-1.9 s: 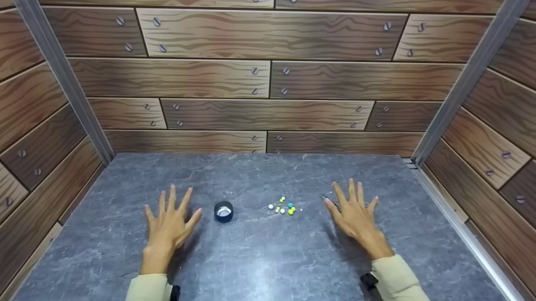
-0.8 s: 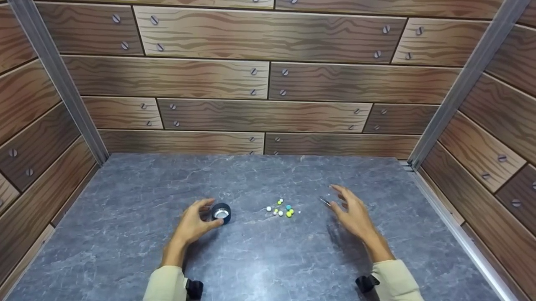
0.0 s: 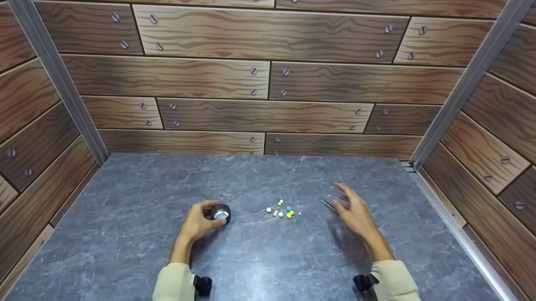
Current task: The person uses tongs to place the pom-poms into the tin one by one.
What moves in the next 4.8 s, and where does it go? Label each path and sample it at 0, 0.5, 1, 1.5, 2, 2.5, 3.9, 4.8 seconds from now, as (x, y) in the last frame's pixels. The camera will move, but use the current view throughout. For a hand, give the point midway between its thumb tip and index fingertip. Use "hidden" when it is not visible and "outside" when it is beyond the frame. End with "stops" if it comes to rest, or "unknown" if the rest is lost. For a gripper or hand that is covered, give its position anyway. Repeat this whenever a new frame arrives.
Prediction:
right hand: (339, 195) (342, 190) (334, 196) (339, 203) (340, 207) (342, 207) (339, 208) (327, 204)

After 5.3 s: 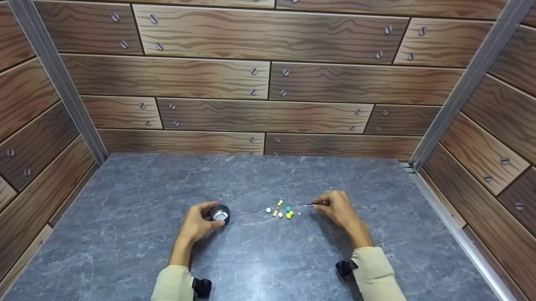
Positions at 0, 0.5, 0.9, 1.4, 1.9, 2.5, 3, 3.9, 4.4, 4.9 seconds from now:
small metal tongs: (314, 204) (308, 208) (304, 210) (302, 213) (300, 211) (299, 214) (299, 215) (301, 216) (301, 215) (297, 212)
right hand: (319, 207) (312, 211) (309, 213) (308, 215) (306, 215) (304, 217) (305, 218) (308, 220) (308, 219) (303, 215)

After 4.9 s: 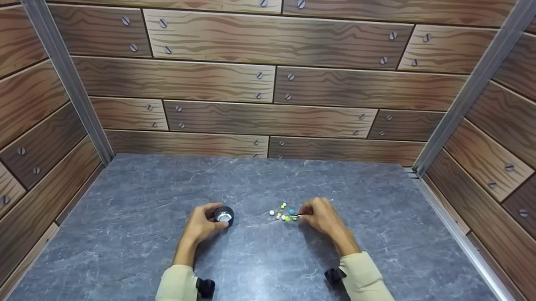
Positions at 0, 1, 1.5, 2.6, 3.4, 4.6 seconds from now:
small metal tongs: (300, 215) (275, 208) (266, 208) (247, 208) (237, 210) (245, 204)
yellow pom-pom: (287, 219) (263, 211) (254, 211) (236, 211) (225, 214) (221, 221)
right hand: (307, 219) (284, 212) (275, 212) (258, 211) (246, 213) (255, 208)

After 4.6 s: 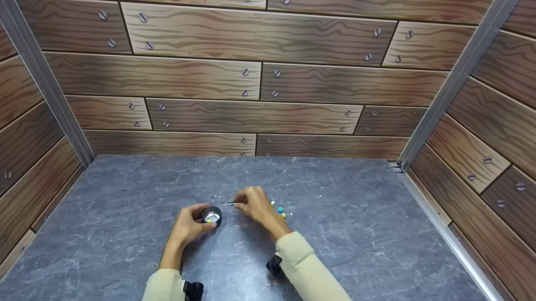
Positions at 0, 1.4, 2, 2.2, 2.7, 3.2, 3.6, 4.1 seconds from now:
small metal tongs: (233, 203) (276, 203) (291, 204) (292, 205) (293, 207) (294, 208) (292, 205) (283, 201)
blue pom-pom: (280, 210) (280, 210) (280, 210) (280, 210) (280, 210) (281, 210) (280, 207) (271, 204)
right hand: (244, 206) (285, 207) (299, 209) (300, 209) (301, 210) (301, 211) (300, 209) (293, 206)

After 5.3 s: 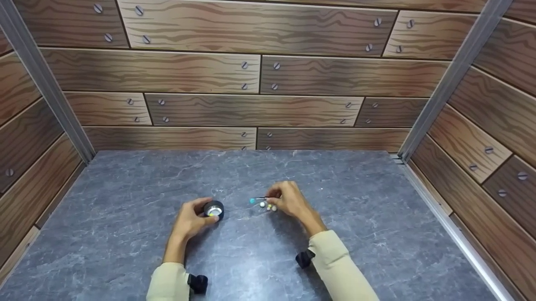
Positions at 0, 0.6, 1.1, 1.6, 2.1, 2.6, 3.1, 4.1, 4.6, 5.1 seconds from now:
small metal tongs: (265, 197) (258, 198) (247, 200) (238, 201) (232, 201) (230, 203) (241, 197) (272, 196) (274, 200) (275, 201)
blue pom-pom: (252, 201) (246, 201) (234, 202) (225, 205) (220, 206) (218, 206) hidden hidden hidden hidden
right hand: (275, 202) (268, 202) (258, 203) (249, 204) (244, 205) (241, 206) (250, 200) (279, 200) (282, 204) (283, 204)

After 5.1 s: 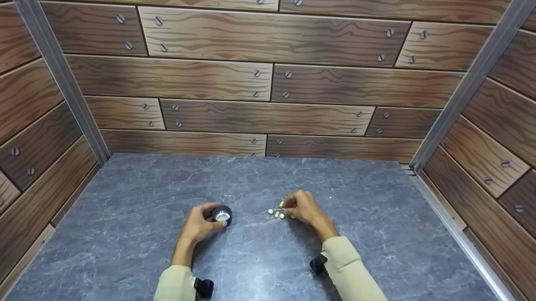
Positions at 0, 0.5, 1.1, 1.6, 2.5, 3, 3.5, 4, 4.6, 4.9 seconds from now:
small metal tongs: (283, 208) (284, 208) (284, 209) (281, 208) (264, 207) (250, 207) (241, 208) (238, 208) (248, 204) (259, 200)
white pom-pom: (271, 212) (271, 211) (271, 212) (269, 210) (253, 210) (239, 209) (229, 210) (227, 210) hidden hidden
right hand: (291, 212) (292, 211) (292, 212) (291, 211) (275, 211) (262, 210) (252, 211) (249, 211) (256, 208) (268, 204)

